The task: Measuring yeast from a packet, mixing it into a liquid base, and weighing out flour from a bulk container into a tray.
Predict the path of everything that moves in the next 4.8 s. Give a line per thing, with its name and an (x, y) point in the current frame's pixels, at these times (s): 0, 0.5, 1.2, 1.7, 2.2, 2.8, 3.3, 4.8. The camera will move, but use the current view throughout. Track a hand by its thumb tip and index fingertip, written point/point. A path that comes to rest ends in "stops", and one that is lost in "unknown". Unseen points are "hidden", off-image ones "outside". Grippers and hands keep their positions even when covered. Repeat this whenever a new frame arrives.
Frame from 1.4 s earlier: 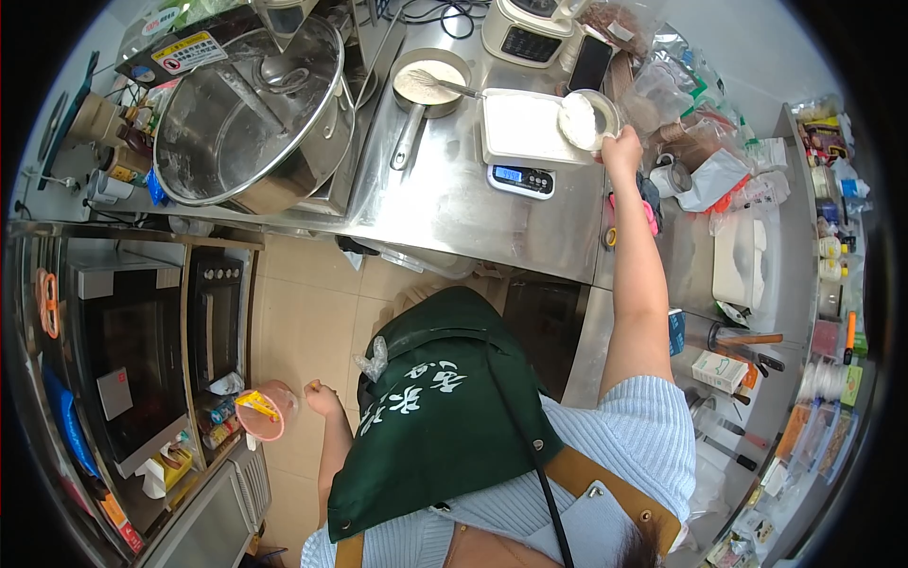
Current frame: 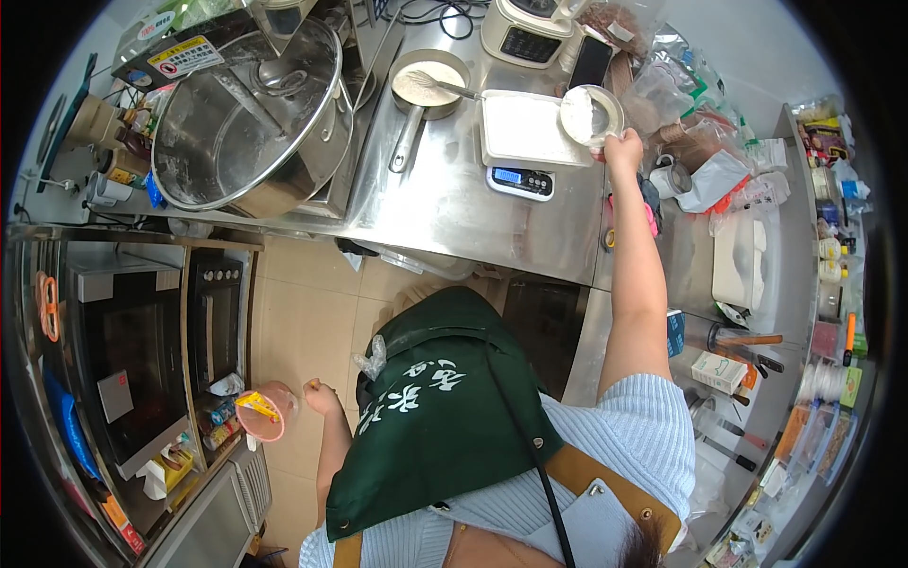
small round metal bowl: (590, 115) (465, 213) (417, 227) (437, 210) (424, 203) hidden hidden hidden
left hand: (316, 383)/(317, 380) (331, 393)/(331, 392) (378, 444)/(381, 444) (383, 420)/(388, 420) (371, 427)/(375, 428) (269, 435)/(270, 439) (279, 407)/(280, 403) (484, 133)/(488, 144)
right hand: (611, 137)/(612, 139) (501, 220)/(490, 213) (435, 229)/(439, 226) (448, 208)/(455, 205) (449, 209)/(460, 201) (447, 209)/(447, 213) (403, 248)/(407, 243) (592, 154)/(571, 150)

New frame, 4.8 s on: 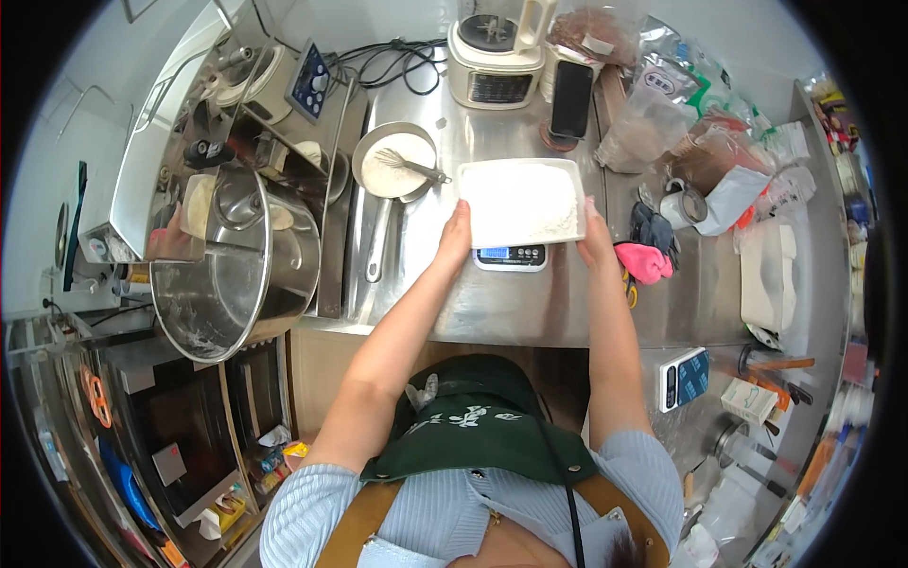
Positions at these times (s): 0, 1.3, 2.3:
white rectangular flour tray: (521, 202) (221, 364) (217, 269)
left hand: (463, 203)/(474, 207) (138, 364)/(186, 346) (144, 245)/(194, 261)
right hand: (588, 197)/(565, 194) (267, 490)/(266, 348) (214, 319)/(225, 260)

